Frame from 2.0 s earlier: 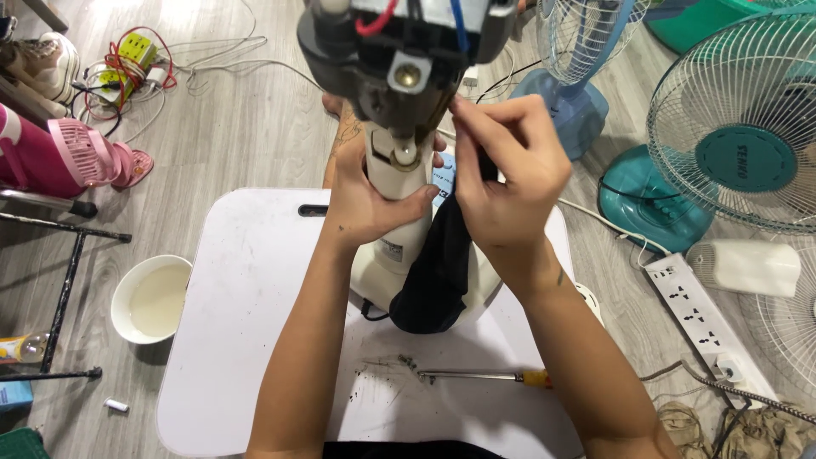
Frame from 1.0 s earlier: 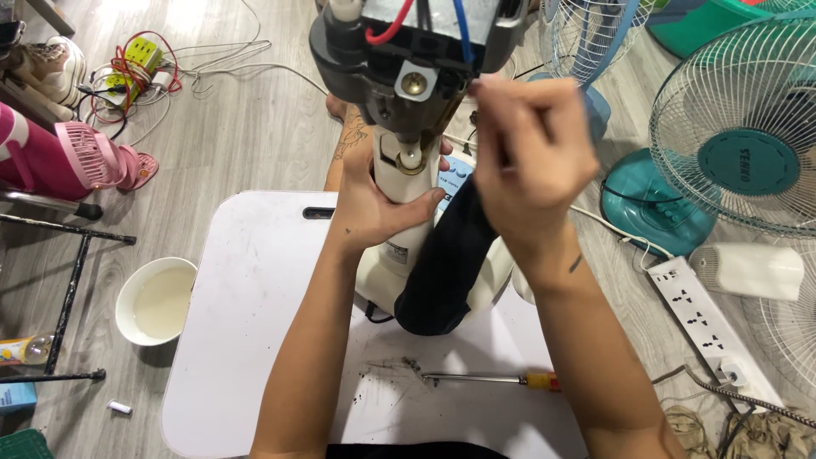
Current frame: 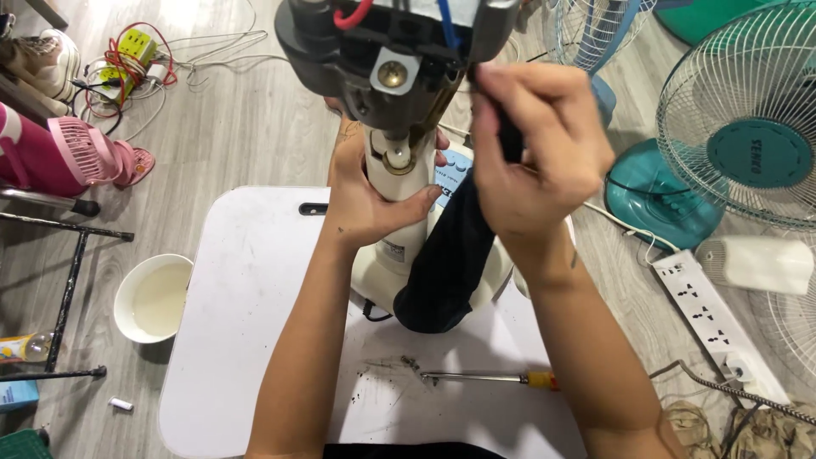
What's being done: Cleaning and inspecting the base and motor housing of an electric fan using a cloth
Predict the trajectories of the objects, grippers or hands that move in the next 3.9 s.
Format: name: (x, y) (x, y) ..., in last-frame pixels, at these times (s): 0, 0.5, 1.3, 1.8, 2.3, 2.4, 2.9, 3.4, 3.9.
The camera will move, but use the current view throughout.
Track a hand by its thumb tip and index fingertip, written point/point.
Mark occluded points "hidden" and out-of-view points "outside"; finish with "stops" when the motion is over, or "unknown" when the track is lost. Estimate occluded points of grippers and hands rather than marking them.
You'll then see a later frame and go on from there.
white Senko fan with exposed motor: (400, 191) (401, 190) (399, 190) (405, 190) (407, 187) (406, 187) (405, 179) (374, 166) (336, 166)
black cloth: (449, 255) (443, 262) (448, 254) (446, 254) (451, 247) (454, 246) (481, 230) (489, 207) (460, 235)
left hand: (439, 194)/(424, 119) (436, 190)/(422, 122) (439, 194)/(427, 127) (439, 192)/(432, 137) (445, 185)/(438, 131) (447, 183)/(442, 131) (482, 177)/(418, 102) (346, 145)/(382, 118) (354, 179)/(358, 114)
right hand: (480, 91)/(485, 68) (464, 93)/(458, 77) (470, 72)/(468, 44) (459, 119)/(447, 95) (469, 69)/(503, 79) (477, 68)/(511, 78) (577, 35)/(585, 43) (584, 46)/(594, 27) (449, 88)/(445, 57)

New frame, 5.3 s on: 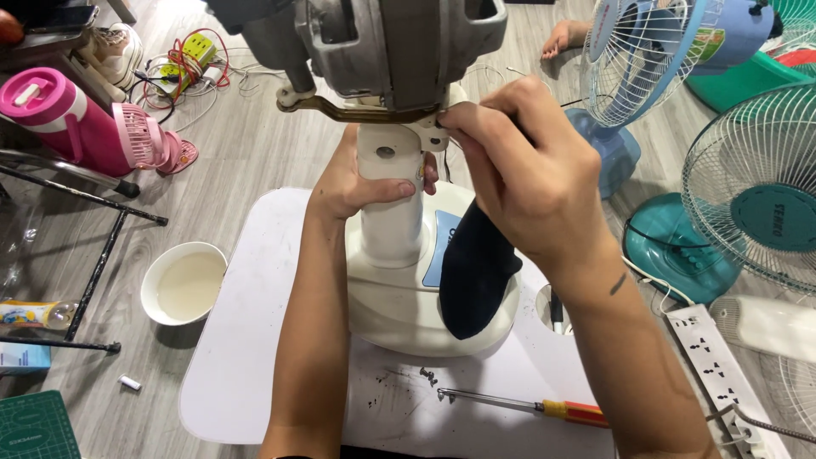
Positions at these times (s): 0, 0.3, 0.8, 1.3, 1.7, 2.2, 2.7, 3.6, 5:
white Senko fan with exposed motor: (390, 179) (388, 179) (387, 180) (387, 178) (391, 177) (391, 175) (386, 175) (384, 173) (355, 167)
black cloth: (476, 265) (478, 258) (474, 258) (468, 272) (454, 285) (448, 283) (447, 298) (452, 304) (431, 294)
left hand: (407, 195)/(427, 137) (407, 195)/(427, 135) (405, 195)/(425, 135) (406, 195)/(423, 137) (408, 188)/(417, 145) (414, 189)/(416, 151) (394, 186)/(409, 144) (365, 176)/(383, 144) (296, 113)/(364, 103)
right hand: (461, 120)/(450, 113) (472, 102)/(470, 104) (465, 109)/(462, 100) (455, 142)/(463, 134) (433, 151)/(436, 147) (426, 143)/(426, 137) (404, 161)/(397, 146) (409, 214)/(409, 217) (372, 156)/(372, 149)

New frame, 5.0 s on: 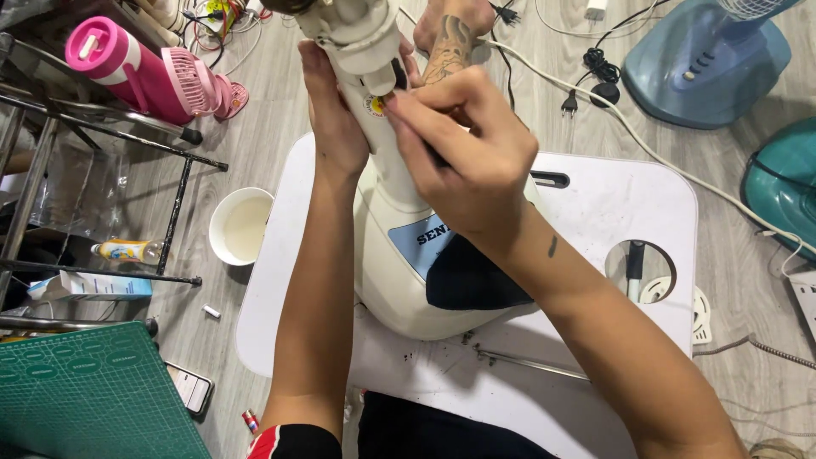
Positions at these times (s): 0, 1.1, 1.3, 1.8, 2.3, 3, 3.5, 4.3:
white Senko fan with exposed motor: (379, 115) (385, 120) (382, 120) (377, 121) (387, 125) (386, 122) (385, 129) (406, 127)
black cloth: (468, 278) (474, 294) (474, 290) (455, 299) (454, 290) (452, 293) (474, 261) (549, 259)
left hand: (300, 51)/(385, 28) (311, 66)/(373, 39) (308, 67)/(365, 34) (313, 75)/(352, 45) (318, 71)/(395, 68) (317, 71)/(395, 75) (322, 79)/(391, 87) (427, 186)/(407, 85)
right hand: (393, 105)/(391, 97) (402, 118)/(396, 113) (396, 102)/(391, 94) (384, 108)/(368, 97) (445, 98)/(431, 89) (408, 95)/(399, 101) (522, 84)/(493, 80) (423, 245)/(412, 238)

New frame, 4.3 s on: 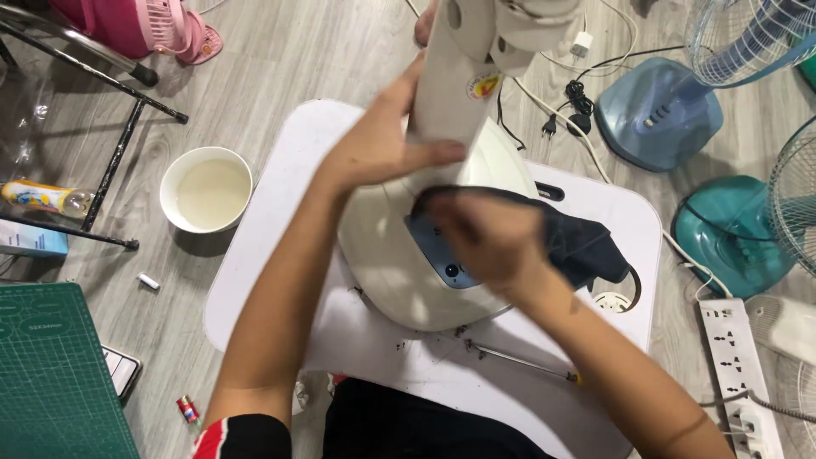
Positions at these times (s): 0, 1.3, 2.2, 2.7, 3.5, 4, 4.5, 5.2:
black cloth: (567, 242) (487, 240) (510, 241) (555, 223) (549, 256) (531, 260) (524, 254) (529, 260)
left hand: (463, 159)/(457, 58) (451, 158)/(452, 61) (451, 158)/(459, 75) (451, 157)/(455, 78) (445, 151)/(433, 98) (480, 221)/(488, 214) (461, 196)/(469, 204) (482, 204)/(491, 198)
right hand: (445, 217)/(437, 208) (388, 348)/(405, 275) (353, 259)/(393, 193) (446, 240)/(492, 177) (497, 229)/(504, 180) (499, 225)/(493, 196) (500, 226)/(496, 190) (489, 236)/(497, 174)

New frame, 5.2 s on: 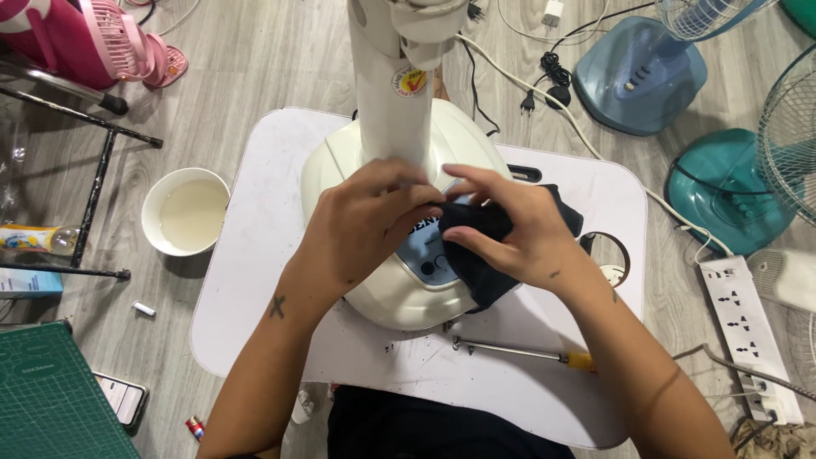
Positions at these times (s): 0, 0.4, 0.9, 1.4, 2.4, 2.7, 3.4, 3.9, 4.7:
black cloth: (487, 252) (485, 252) (478, 246) (483, 243) (485, 251) (486, 255) (503, 241) (501, 237) (481, 243)
left hand: (434, 201)/(442, 194) (433, 181)/(445, 178) (447, 220)/(441, 213) (432, 180)/(446, 173) (456, 212)/(469, 191) (445, 202)/(456, 187) (372, 151)/(353, 132) (422, 171)/(361, 91) (448, 220)/(430, 195)
right hand: (447, 231)/(447, 168) (463, 220)/(448, 185) (469, 194)/(442, 176) (471, 209)/(465, 188) (474, 210)/(473, 197) (455, 240)/(453, 193) (478, 181)/(451, 165) (448, 168)/(447, 174) (449, 226)/(421, 143)

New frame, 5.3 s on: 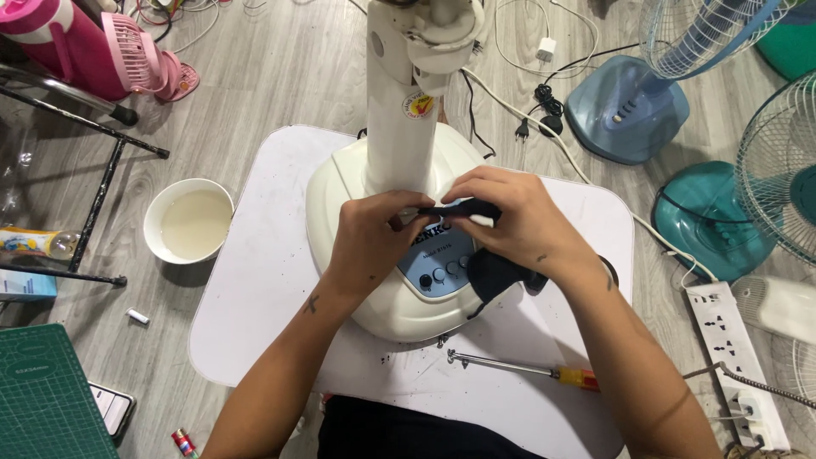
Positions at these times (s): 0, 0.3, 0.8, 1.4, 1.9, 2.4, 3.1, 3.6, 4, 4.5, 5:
black cloth: (495, 265) (497, 266) (497, 267) (506, 261) (507, 262) (508, 265) (531, 230) (533, 232) (543, 237) (540, 201) (541, 178)
left hand: (425, 216)/(431, 200) (432, 219)/(435, 198) (419, 213)/(425, 200) (423, 193)/(359, 111) (425, 192)/(365, 111) (422, 200)/(369, 118) (426, 200)/(370, 118) (429, 199)/(372, 117) (438, 187)/(400, 44) (446, 175)/(401, 100) (455, 165)/(386, 109)
right hand: (450, 220)/(445, 203) (461, 210)/(443, 202) (437, 210)/(431, 204) (447, 185)/(449, 189) (448, 181)/(448, 191) (447, 194)/(448, 184) (435, 212)/(432, 207) (437, 209)/(432, 204) (452, 205)/(450, 197) (447, 203)/(430, 191) (453, 187)/(448, 179)

